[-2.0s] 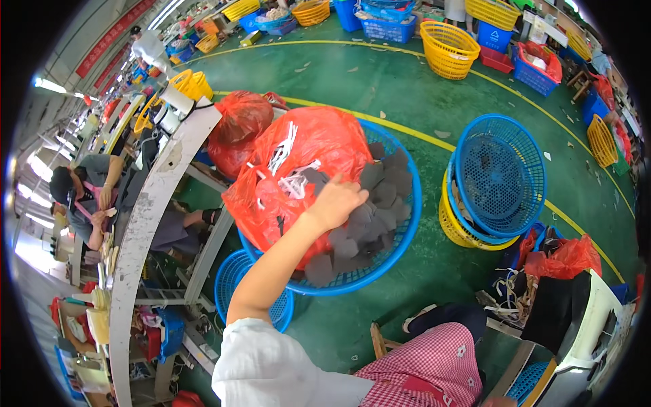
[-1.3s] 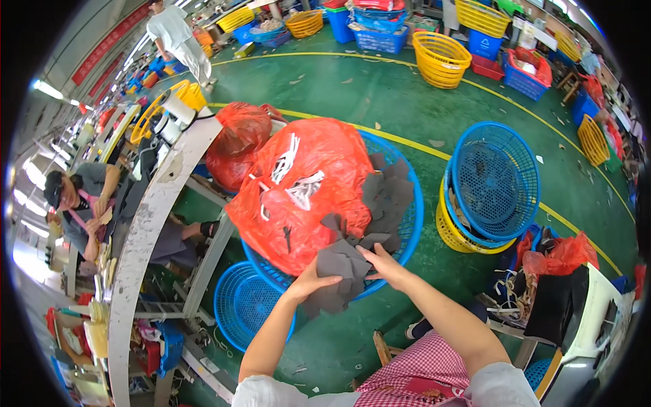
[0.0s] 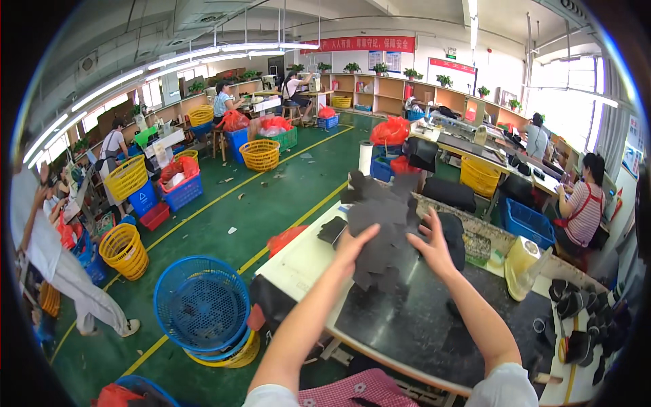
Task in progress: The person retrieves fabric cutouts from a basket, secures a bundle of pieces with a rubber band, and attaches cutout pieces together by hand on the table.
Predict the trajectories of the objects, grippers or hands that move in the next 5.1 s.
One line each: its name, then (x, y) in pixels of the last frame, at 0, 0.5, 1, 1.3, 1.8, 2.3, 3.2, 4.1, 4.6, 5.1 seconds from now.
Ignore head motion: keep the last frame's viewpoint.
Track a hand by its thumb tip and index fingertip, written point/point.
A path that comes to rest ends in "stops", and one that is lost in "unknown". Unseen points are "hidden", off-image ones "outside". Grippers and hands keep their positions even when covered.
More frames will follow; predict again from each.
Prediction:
large bunch of gray fabric cutouts: (381, 232) hidden hidden hidden hidden hidden (386, 248) (387, 261) stops
small bunch of gray fabric cutouts: (150, 405) (150, 405) (150, 405) (150, 405) (150, 405) (157, 406) (379, 230) stops
left hand: (370, 232)/(359, 222) (245, 347)/(231, 332) outside outside outside outside (378, 272)/(370, 256) outside (315, 400)/(312, 397) (317, 375)/(316, 370)
right hand: (405, 242)/(427, 210) (354, 304)/(333, 290) outside/(285, 402) outside (291, 380)/(279, 380) outside/(145, 393) (410, 292)/(409, 285) outside outside outside

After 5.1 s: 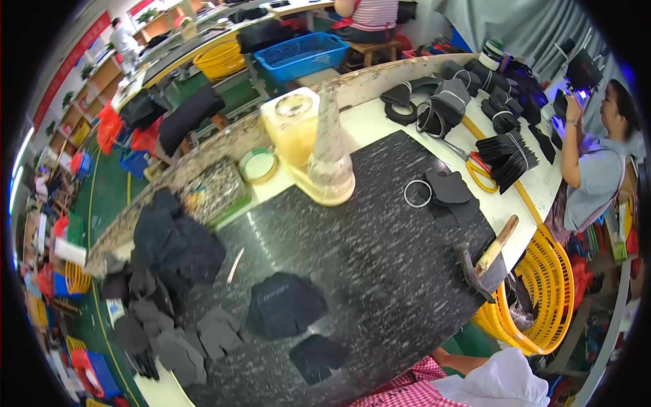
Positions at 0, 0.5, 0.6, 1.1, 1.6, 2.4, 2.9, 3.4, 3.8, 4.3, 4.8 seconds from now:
stack of joined black and gray pieces: (451, 195) (451, 195) (451, 195) (446, 191) (438, 203) (342, 198) (261, 293) (208, 348) (271, 349) (236, 365) (194, 364)
white rubber band: (417, 193) (417, 193) (417, 193) (417, 193) (397, 217) (357, 261) (307, 328) (268, 332) (261, 346) (251, 363) (212, 396)
left hand: (286, 384)/(282, 380) (272, 391)/(269, 385) (277, 392)/(273, 384) (369, 370)/(384, 363) (429, 215)/(434, 187) (348, 223)/(339, 198) (243, 325)/(236, 305) (191, 367)/(187, 348) (252, 363)/(240, 351) (231, 388)/(226, 367) (193, 393)/(177, 382)
right hand: (420, 361)/(415, 356) (417, 347)/(412, 341) (419, 348)/(416, 342) (452, 187)/(443, 168) (448, 213)/(440, 191) (379, 248)/(363, 210) (288, 331)/(282, 313) (266, 352)/(253, 334) (264, 358)/(260, 333) (259, 373)/(233, 355) (262, 403)/(245, 392)

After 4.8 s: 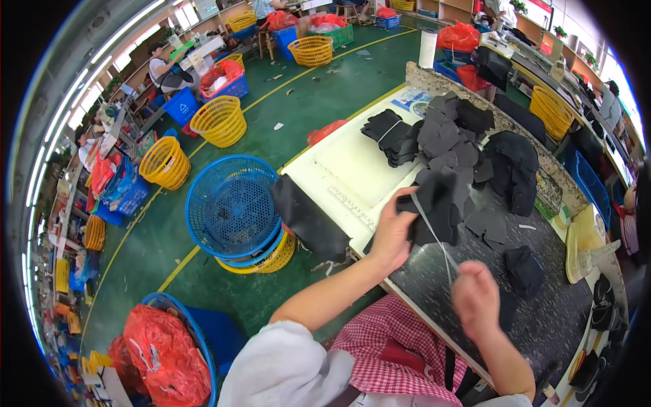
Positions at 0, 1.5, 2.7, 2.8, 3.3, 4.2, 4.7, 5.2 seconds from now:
stack of joined black and gray pieces: (435, 209) (398, 243) (367, 241) (344, 248) (247, 234) (247, 234) hidden hidden
white rubber band: (435, 236) (413, 253) (362, 257) (342, 244) hidden hidden hidden hidden
left hand: (420, 213)/(423, 194) (394, 229)/(407, 221) (365, 247)/(360, 232) (334, 249)/(333, 234) (229, 219)/(219, 213) (461, 282)/(478, 261) (461, 234)/(481, 207) (457, 212)/(492, 195)
right hand: (468, 287)/(464, 267) (446, 288)/(442, 282) (387, 327)/(377, 310) (391, 327)/(380, 315) (470, 339)/(469, 328) (510, 282)/(511, 271) (482, 239)/(488, 226) (486, 225)/(487, 220)

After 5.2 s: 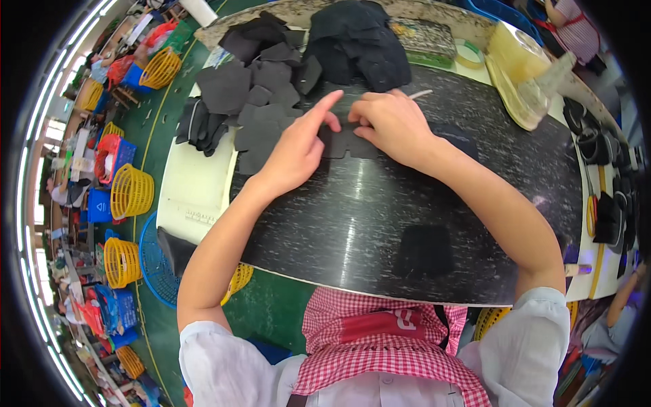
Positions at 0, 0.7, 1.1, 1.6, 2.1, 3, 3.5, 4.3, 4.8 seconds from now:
large bunch of gray fabric cutouts: (262, 117) (262, 117) (262, 117) (262, 117) (262, 117) (262, 117) (262, 117) (290, 127) (273, 149)
small bunch of gray fabric cutouts: (224, 86) (224, 86) (224, 86) (224, 86) (224, 86) (224, 86) (224, 86) (266, 114) (230, 114)
black notched fabric piece: (424, 251) (424, 251) (424, 251) (424, 238) (421, 264) (536, 178) stops
gray notched cutout: (348, 137) (425, 260) (426, 260) (416, 258) (417, 284) (533, 184) stops
black notched fabric piece: hidden (443, 158) (443, 158) (443, 158) (443, 158) (436, 153) (458, 229) (427, 242) (427, 242)
left hand: (309, 144)/(338, 94) (395, 272)/(408, 237) (395, 274)/(410, 252) (393, 302)/(408, 267) (394, 235)/(407, 223) (448, 227)/(463, 207) (437, 217)/(459, 196) (270, 181)/(279, 177) (293, 232)/(300, 222)
right hand: (360, 131)/(357, 124) (435, 259)/(441, 240) (454, 252)/(457, 239) (424, 286)/(418, 250) (432, 306)/(425, 272) (460, 174)/(452, 159) (473, 254)/(482, 239) (307, 98)/(271, 81) (302, 155)/(279, 144)

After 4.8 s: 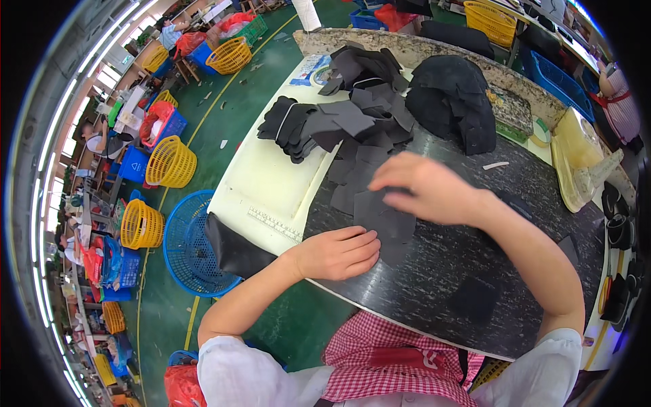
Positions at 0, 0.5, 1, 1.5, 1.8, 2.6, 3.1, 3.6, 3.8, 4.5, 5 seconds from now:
large bunch of gray fabric cutouts: (361, 175) (380, 177) stops
gray notched cutout: (381, 214) (401, 228) (479, 308) (474, 302) (473, 303) hidden hidden hidden hidden hidden hidden
gray notched cutout: hidden hidden hidden hidden hidden (409, 224) (409, 224) (410, 223) (406, 219) (407, 220) (425, 326)
left hand: (361, 259)/(372, 251) (386, 246)/(397, 210) (450, 309)/(473, 266) (448, 297)/(459, 287) (458, 284)/(459, 271) (384, 235)/(392, 217) (378, 238)/(388, 221) (379, 240)/(386, 225) (342, 167)/(350, 163) (386, 210)/(390, 202) (382, 337)/(397, 332)
right hand: (394, 191)/(377, 174) (420, 235)/(413, 227) (485, 315)/(489, 296) (504, 295)/(506, 290) (510, 249)/(511, 233) (418, 294)/(417, 272) (400, 280)/(397, 259) (399, 280)/(399, 262) (397, 277)/(395, 259) (400, 270)/(397, 250) (428, 316)/(424, 315)

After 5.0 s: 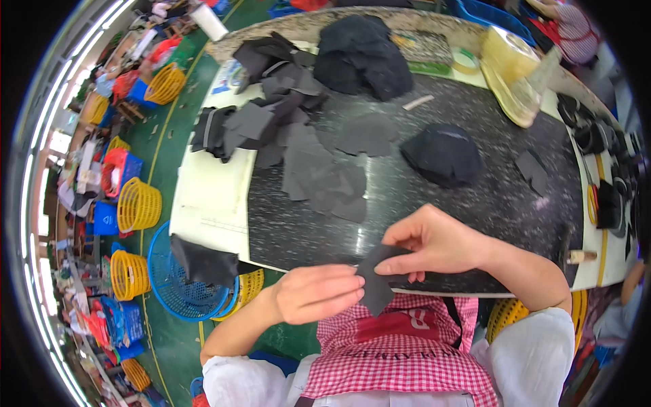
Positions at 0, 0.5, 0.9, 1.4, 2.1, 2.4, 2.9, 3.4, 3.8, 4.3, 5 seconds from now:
black notched fabric piece: hidden (437, 225) (437, 225) (436, 225) (533, 171) stops
gray notched cutout: (378, 277) (447, 250) (439, 247) (430, 246) (532, 179) stops
black notched fabric piece: (445, 154) (445, 154) (445, 154) (445, 154) (445, 154) (441, 150) (439, 191) (432, 241) stops
gray notched cutout: (339, 189) (339, 189) (339, 189) (339, 189) (339, 189) (339, 189) (339, 189) (342, 187) (348, 192) (397, 179) (395, 204)
left hand: (345, 301)/(356, 291) (418, 268)/(427, 226) (416, 262)/(427, 239) (399, 275)/(404, 264) (433, 230)/(456, 200) (450, 217)/(480, 189) (313, 187)/(317, 156) (337, 213)/(329, 145) (338, 217)/(325, 183) (376, 218)/(379, 199) (368, 176)/(363, 138)
right hand: (380, 266)/(382, 268) (456, 254)/(451, 235) (450, 252)/(451, 241) (431, 271)/(430, 247) (459, 189)/(454, 159) (454, 141)/(448, 140) (378, 224)/(375, 204) (351, 194)/(351, 170) (354, 202)/(366, 191) (397, 191)/(408, 197) (415, 204)/(405, 167)

